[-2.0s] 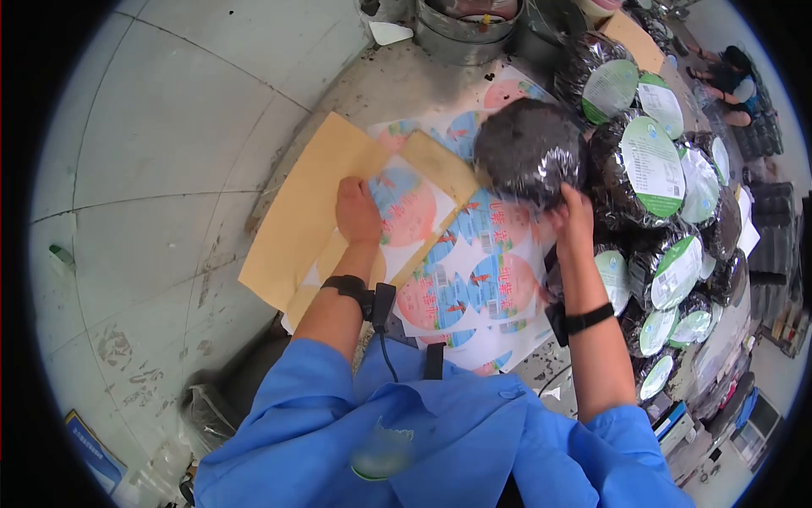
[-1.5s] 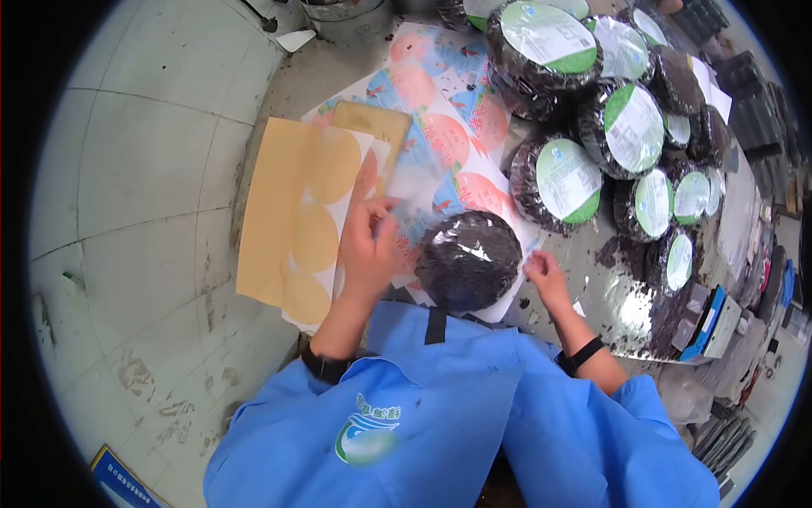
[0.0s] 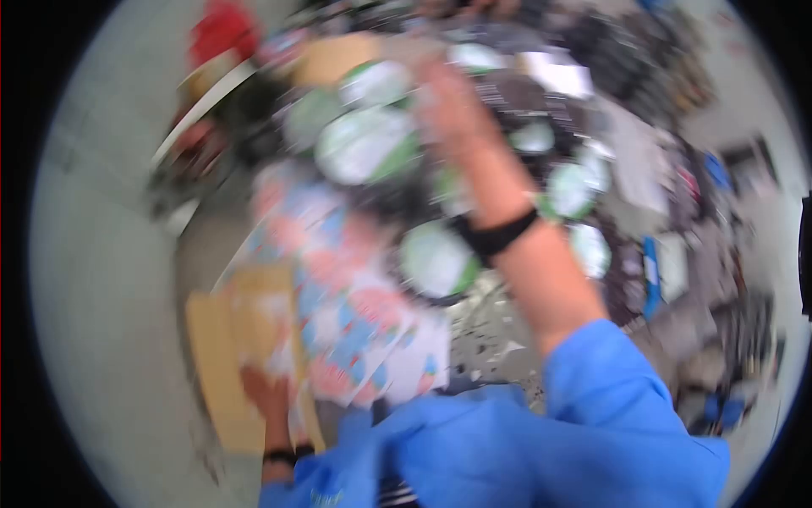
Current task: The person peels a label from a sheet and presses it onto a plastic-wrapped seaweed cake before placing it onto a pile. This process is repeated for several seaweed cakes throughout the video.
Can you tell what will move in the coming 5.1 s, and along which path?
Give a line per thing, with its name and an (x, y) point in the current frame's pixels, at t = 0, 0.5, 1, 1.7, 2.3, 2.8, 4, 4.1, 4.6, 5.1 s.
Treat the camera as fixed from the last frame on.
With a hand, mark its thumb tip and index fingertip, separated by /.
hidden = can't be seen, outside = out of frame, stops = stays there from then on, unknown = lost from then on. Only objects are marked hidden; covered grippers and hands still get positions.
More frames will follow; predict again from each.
plastic-wrapped seaweed cake: (368, 149) hidden hidden (269, 282) (351, 354) (354, 357) (366, 362) (368, 358) (349, 371) outside
round pink and blue label: hidden hidden hidden (270, 381) (273, 379) (272, 382) (376, 351) (378, 348) (362, 373) hidden
label backing sheet: (266, 340) hidden hidden (235, 367) hidden hidden hidden hidden hidden hidden
label backing sheet: hidden hidden hidden (238, 386) (256, 381) (266, 384) (269, 379) (269, 379) (269, 379) (286, 388)

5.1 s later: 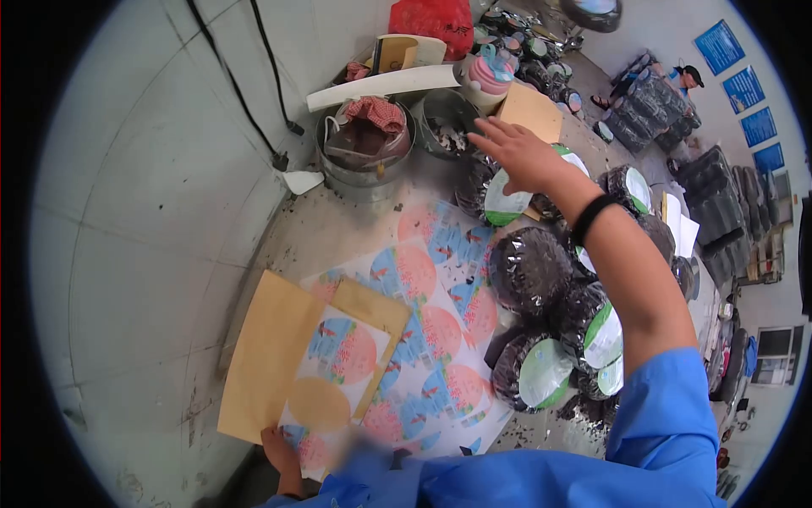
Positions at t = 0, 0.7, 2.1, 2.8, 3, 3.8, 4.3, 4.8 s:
plastic-wrapped seaweed cake: (492, 190) (434, 347) (425, 436) (425, 436) (425, 436) (425, 436) (420, 438) (453, 417)
round pink and blue label: (308, 448) (308, 448) (300, 453) (302, 462) (305, 461) (429, 479) (427, 468) (462, 440)
left hand: (278, 432)/(276, 429) (270, 433)/(273, 432) (272, 431)/(271, 428) (274, 437)/(271, 435) (277, 437)/(274, 436) (400, 468)/(395, 468) (390, 451)/(371, 436) (359, 417)/(356, 409)
right hand: (513, 189)/(476, 137) (491, 397)/(488, 356) unknown

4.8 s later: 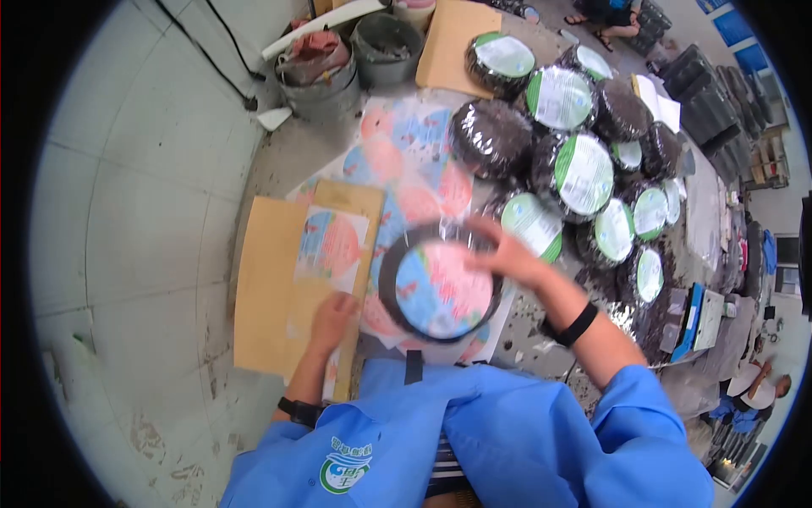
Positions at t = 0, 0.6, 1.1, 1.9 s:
plastic-wrapped seaweed cake: (575, 174) (574, 175) (556, 173) (464, 316)
round pink and blue label: (330, 243) (330, 244) (329, 245) (451, 366)
label backing sheet: (317, 302) (324, 301) (326, 296) (343, 333)
left hand: (349, 300)/(348, 296) (301, 240)/(299, 240) (301, 242)/(298, 238) (421, 356)/(418, 353)
right hand: (474, 253)/(473, 214) (604, 184)/(596, 182) (566, 221)/(583, 167) (474, 373)/(473, 360)

